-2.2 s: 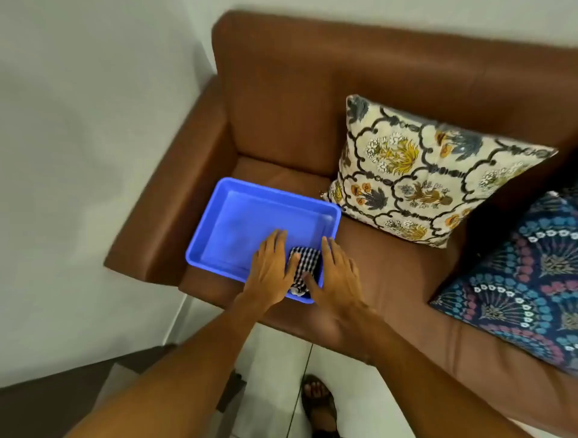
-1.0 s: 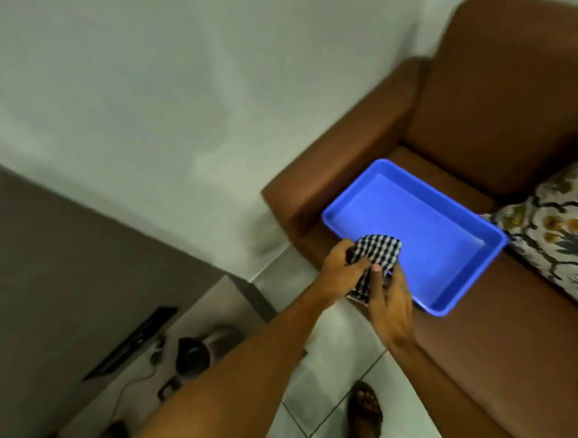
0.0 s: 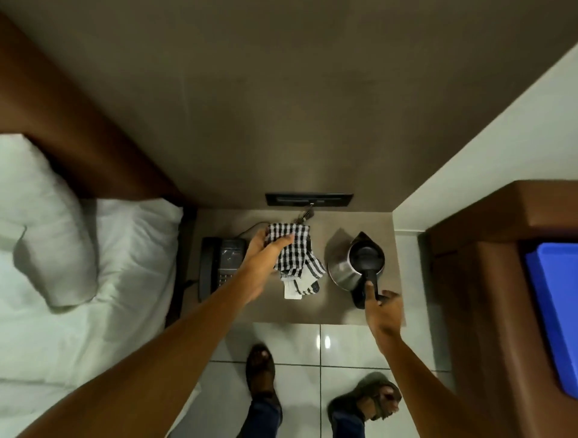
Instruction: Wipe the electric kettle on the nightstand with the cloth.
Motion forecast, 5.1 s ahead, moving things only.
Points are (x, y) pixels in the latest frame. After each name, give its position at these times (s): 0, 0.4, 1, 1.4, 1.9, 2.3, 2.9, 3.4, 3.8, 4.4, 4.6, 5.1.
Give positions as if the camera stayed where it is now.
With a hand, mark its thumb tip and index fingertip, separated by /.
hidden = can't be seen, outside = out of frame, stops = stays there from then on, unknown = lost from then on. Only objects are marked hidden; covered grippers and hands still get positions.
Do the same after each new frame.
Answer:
black-and-white checkered cloth: (294, 255) (273, 258) (323, 176) (320, 165) (332, 29) outside outside outside outside outside outside outside
steel electric kettle: (357, 264) (349, 271) (382, 178) (381, 175) (405, 143) (452, 43) outside outside outside outside outside (465, 35)
left hand: (292, 237)/(284, 231) (271, 250)/(266, 241) (339, 213)/(356, 171) (331, 203)/(347, 161) (340, 81)/(376, 30) (419, 63)/outside (399, 57)/outside outside outside outside outside outside
right hand: (366, 285)/(378, 291) (369, 282)/(361, 284) (434, 189)/(400, 205) (451, 173)/(409, 208) outside/(482, 173) outside/(562, 102) outside outside outside unknown

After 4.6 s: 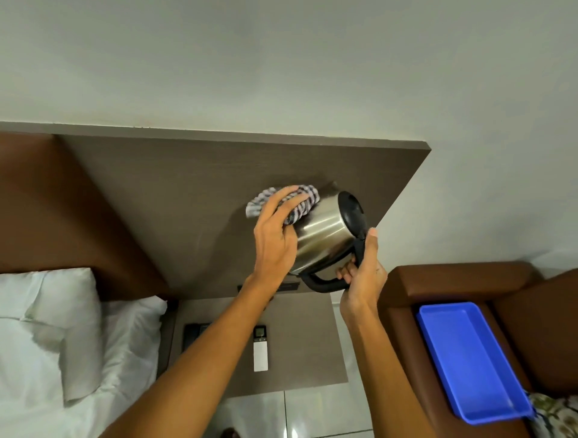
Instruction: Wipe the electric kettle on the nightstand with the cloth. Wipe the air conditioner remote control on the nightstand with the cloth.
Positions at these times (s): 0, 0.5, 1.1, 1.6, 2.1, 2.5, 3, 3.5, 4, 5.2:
black-and-white checkered cloth: (284, 202) (269, 209) (244, 313) (236, 346) (246, 337) (237, 337) (229, 340) (247, 315) (256, 342) (251, 347)
steel electric kettle: (325, 232) (319, 246) (307, 305) (313, 334) stops
white and black air conditioner remote: (260, 349) (260, 349) (260, 349) (260, 349) (260, 349) (260, 349) (259, 344) (260, 338) stops
left hand: (282, 223)/(301, 197) (270, 229)/(288, 211) (237, 305)/(244, 297) (230, 348)/(230, 337) (240, 339)/(242, 327) (232, 336)/(231, 327) (223, 339)/(221, 330) (240, 323)/(245, 309) (252, 353)/(261, 341) (257, 362)/(263, 353)
right hand: (370, 232)/(352, 258) (368, 247)/(352, 276) (334, 302)/(325, 313) (324, 336)/(319, 346) (320, 343)/(314, 351) (274, 368)/(280, 366) (249, 355)/(267, 339) (259, 328)/(257, 329) (269, 331)/(253, 334) (267, 334)/(250, 340)

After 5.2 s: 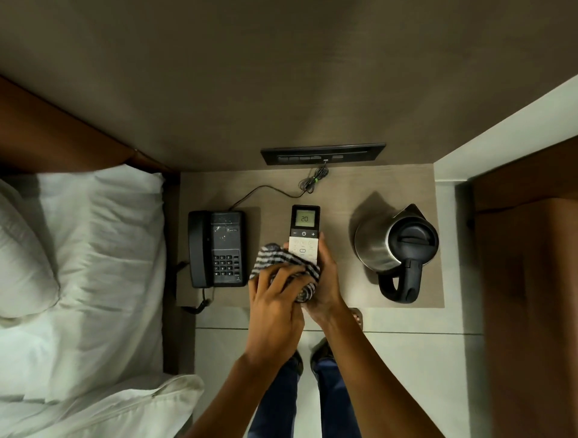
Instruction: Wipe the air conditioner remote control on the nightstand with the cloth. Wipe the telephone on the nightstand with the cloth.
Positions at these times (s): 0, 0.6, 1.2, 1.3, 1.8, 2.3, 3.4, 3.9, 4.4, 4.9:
black-and-white checkered cloth: (284, 267) (279, 257) (255, 252) (252, 253) (247, 272) (247, 262) (216, 222) (215, 228) (215, 231) (218, 261)
white and black air conditioner remote: (303, 244) (303, 240) (302, 253) (301, 255) (298, 252) stops
left hand: (295, 297)/(306, 278) (296, 290)/(308, 275) (246, 259)/(251, 252) (240, 259)/(246, 251) (234, 278)/(243, 268) (236, 269)/(242, 258) (237, 237)/(230, 216) (213, 244)/(216, 223) (213, 250)/(213, 228) (212, 279)/(217, 251)
right hand: (316, 240)/(285, 247) (320, 234)/(288, 240) (317, 242)/(294, 249) (314, 242)/(293, 250) (303, 244)/(297, 252) (297, 246)/(306, 238) (235, 235)/(238, 218) (241, 239)/(247, 224) stops

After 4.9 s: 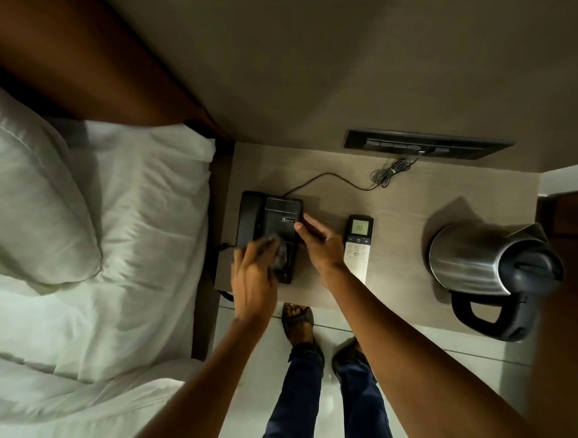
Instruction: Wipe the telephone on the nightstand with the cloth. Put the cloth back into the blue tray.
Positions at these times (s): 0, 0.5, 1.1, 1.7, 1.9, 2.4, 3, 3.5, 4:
black-and-white checkered cloth: (275, 252) (277, 269) (281, 279) (267, 343) (268, 324) (322, 202) hidden hidden outside
left hand: (266, 271)/(275, 241) (279, 281)/(295, 265) (270, 291)/(283, 267) (256, 360)/(270, 330) (253, 342)/(269, 314) (302, 220)/(321, 191) unknown
right hand: (296, 227)/(303, 215) (298, 226)/(304, 215) (297, 227)/(304, 216) (298, 228)/(303, 221) (302, 240)/(303, 236) (345, 184)/(332, 188) unknown

